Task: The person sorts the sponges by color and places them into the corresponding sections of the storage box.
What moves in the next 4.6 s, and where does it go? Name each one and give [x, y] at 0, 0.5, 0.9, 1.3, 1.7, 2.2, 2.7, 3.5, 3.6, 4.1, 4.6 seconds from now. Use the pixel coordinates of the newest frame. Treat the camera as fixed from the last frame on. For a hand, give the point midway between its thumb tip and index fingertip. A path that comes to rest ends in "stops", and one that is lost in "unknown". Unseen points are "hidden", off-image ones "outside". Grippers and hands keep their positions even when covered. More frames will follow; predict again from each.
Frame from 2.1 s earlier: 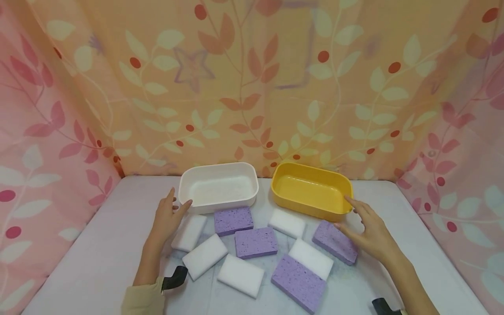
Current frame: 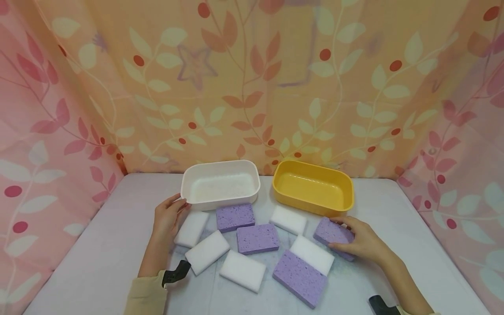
purple sponge: [335, 239] [337, 236] [334, 231] [330, 227] [323, 218] [309, 205] [292, 197] [270, 189] [268, 188] [258, 183] [246, 179]
right hand: [329, 235] [332, 230] [329, 226] [324, 222] [318, 214] [304, 203] [287, 193] [265, 185] [263, 184] [253, 179] [241, 177]

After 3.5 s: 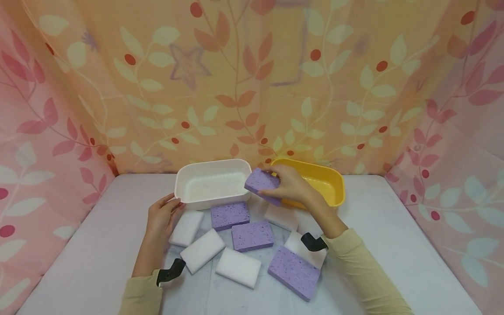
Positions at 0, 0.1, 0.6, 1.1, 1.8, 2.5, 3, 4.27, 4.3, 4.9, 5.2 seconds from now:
purple sponge: [264, 186] [262, 185] [252, 181] [240, 178] [229, 177] [226, 177] [227, 186] stops
right hand: [259, 183] [257, 182] [247, 177] [236, 175] [225, 172] [223, 177] [224, 174] [231, 175] [232, 175] [242, 183] [249, 190]

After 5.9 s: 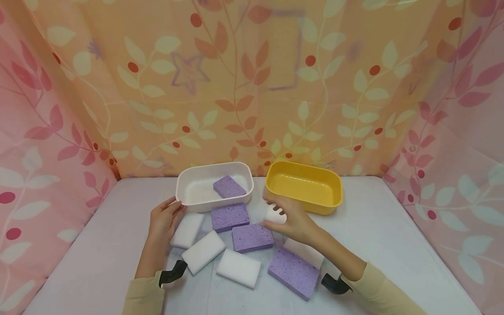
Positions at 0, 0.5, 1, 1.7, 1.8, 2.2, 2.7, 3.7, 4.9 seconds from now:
purple sponge: [294, 273] [294, 273] [294, 273] [292, 274] [291, 274] [290, 275] [290, 272] [283, 260] [262, 231]
right hand: [261, 213] [265, 228] [275, 248] [280, 264] [280, 266] [280, 269] [282, 264] [276, 252] [256, 223]

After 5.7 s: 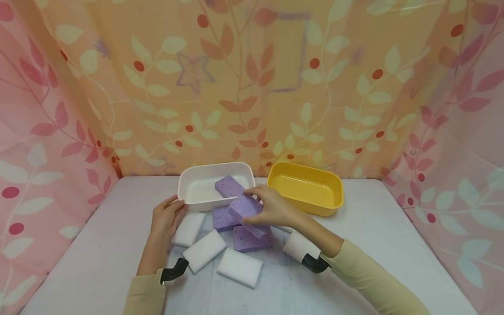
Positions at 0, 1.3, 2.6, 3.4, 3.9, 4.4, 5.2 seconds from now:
purple sponge: [249, 215] [227, 200] [214, 189] [210, 183] [208, 182] [204, 183] [202, 185]
right hand: [242, 208] [221, 194] [207, 181] [204, 175] [202, 174] [199, 177] [197, 180]

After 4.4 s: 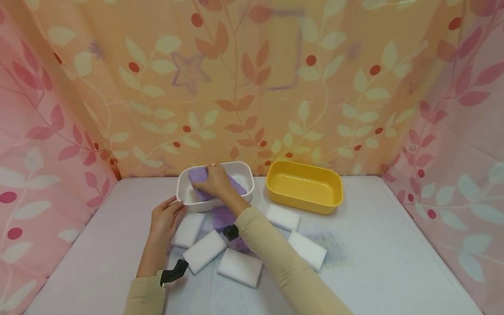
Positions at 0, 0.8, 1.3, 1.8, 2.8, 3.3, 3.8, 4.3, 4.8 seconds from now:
right hand: [197, 177] [195, 181] [196, 180] [197, 180] [200, 183] [203, 185] [210, 191] [215, 196] [222, 201]

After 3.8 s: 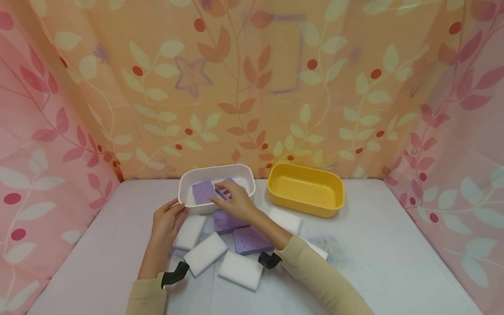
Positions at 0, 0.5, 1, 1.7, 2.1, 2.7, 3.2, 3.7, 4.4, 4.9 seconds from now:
right hand: [211, 193] [216, 198] [223, 203] [235, 212] [239, 220] [242, 233] [247, 240] [249, 243] [249, 239] [249, 234]

